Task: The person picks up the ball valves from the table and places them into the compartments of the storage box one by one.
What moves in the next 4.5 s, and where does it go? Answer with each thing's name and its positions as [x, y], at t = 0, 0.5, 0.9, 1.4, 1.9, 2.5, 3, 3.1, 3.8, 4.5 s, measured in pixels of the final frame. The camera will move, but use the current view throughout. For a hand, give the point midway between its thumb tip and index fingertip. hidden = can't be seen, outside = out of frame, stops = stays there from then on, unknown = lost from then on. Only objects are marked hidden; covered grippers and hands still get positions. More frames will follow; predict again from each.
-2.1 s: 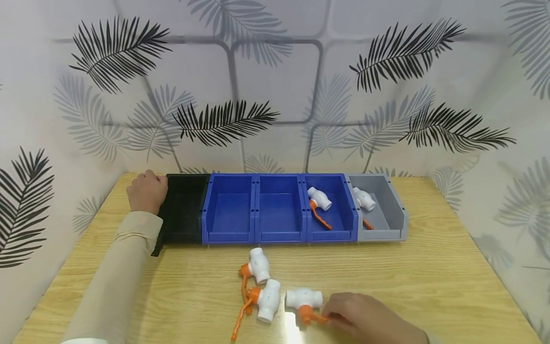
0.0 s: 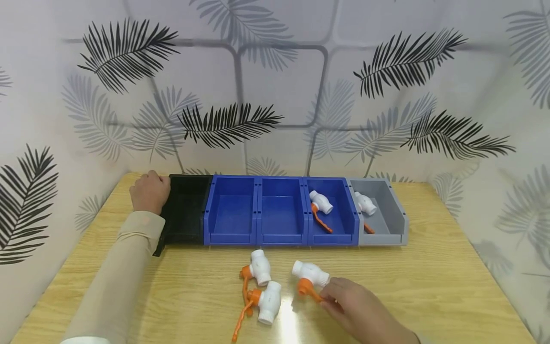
white ball valve with orange handle: [309, 276] [303, 243] [299, 226] [291, 213] [282, 204] [279, 203] stops
right hand: [318, 293] [307, 264] [300, 246] [291, 232] [281, 221] [277, 216] stops

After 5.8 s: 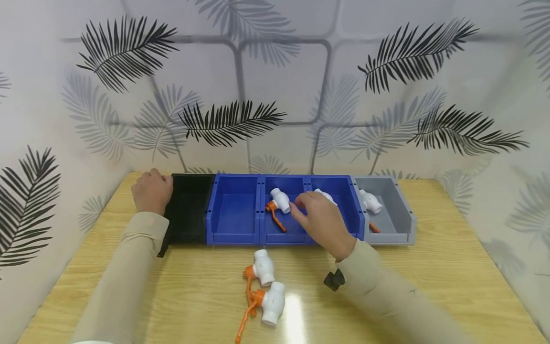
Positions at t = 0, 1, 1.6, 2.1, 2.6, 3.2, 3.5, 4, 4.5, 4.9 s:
right hand: [294, 205] [386, 184] [392, 182] stops

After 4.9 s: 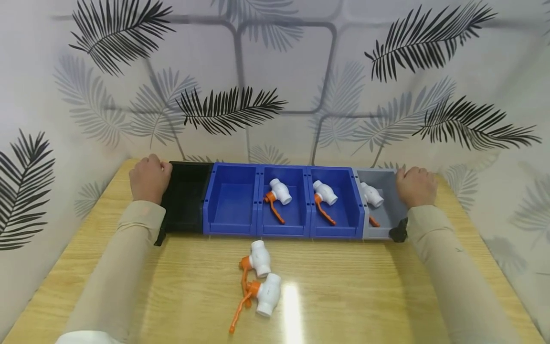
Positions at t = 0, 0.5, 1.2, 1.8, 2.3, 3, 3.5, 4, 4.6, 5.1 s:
white ball valve with orange handle: [266, 293] [266, 293] [266, 293] [266, 293] [266, 293] [264, 293] [265, 291] [264, 293] [259, 266] [244, 222]
left hand: [170, 168] [171, 165] [214, 222] [247, 287] [249, 293] [248, 295] [248, 295] [248, 296] [241, 275] [229, 235]

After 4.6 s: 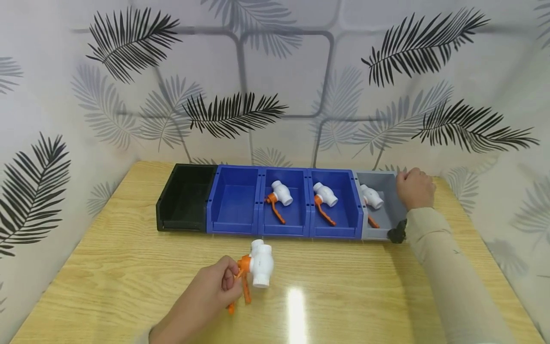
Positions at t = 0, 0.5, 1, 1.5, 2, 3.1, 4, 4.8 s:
white ball valve with orange handle: [260, 265] [247, 222] [245, 196] [237, 186] [239, 183] [240, 191] stops
left hand: [243, 272] [231, 233] [235, 209] [232, 200] [233, 193] [236, 192] [239, 194] [240, 198]

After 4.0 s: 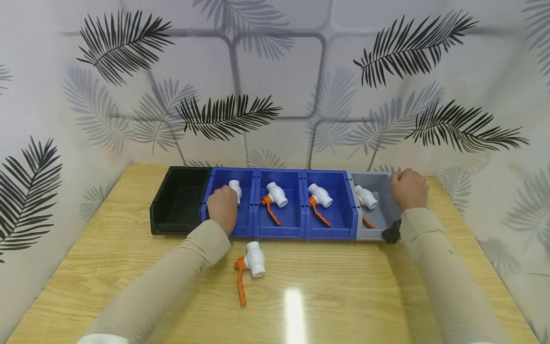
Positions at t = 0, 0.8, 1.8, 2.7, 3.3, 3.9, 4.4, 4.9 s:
white ball valve with orange handle: [253, 260] [253, 260] [253, 260] [253, 260] [250, 261] [250, 261] [250, 265] [239, 246]
left hand: [233, 195] [235, 200] [239, 243] [245, 271] [236, 265] [237, 263] [238, 266] [227, 251]

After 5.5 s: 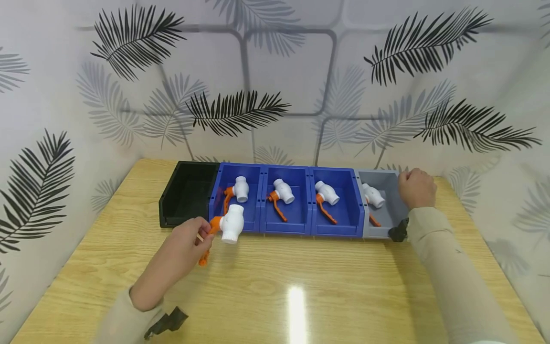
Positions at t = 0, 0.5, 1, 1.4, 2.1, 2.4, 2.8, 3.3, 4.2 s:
white ball valve with orange handle: [230, 224] [207, 195] [196, 180] [199, 180] [200, 186] stops
left hand: [219, 231] [198, 206] [190, 192] [192, 188] [194, 188] [194, 189] [193, 189] [194, 190] [202, 190]

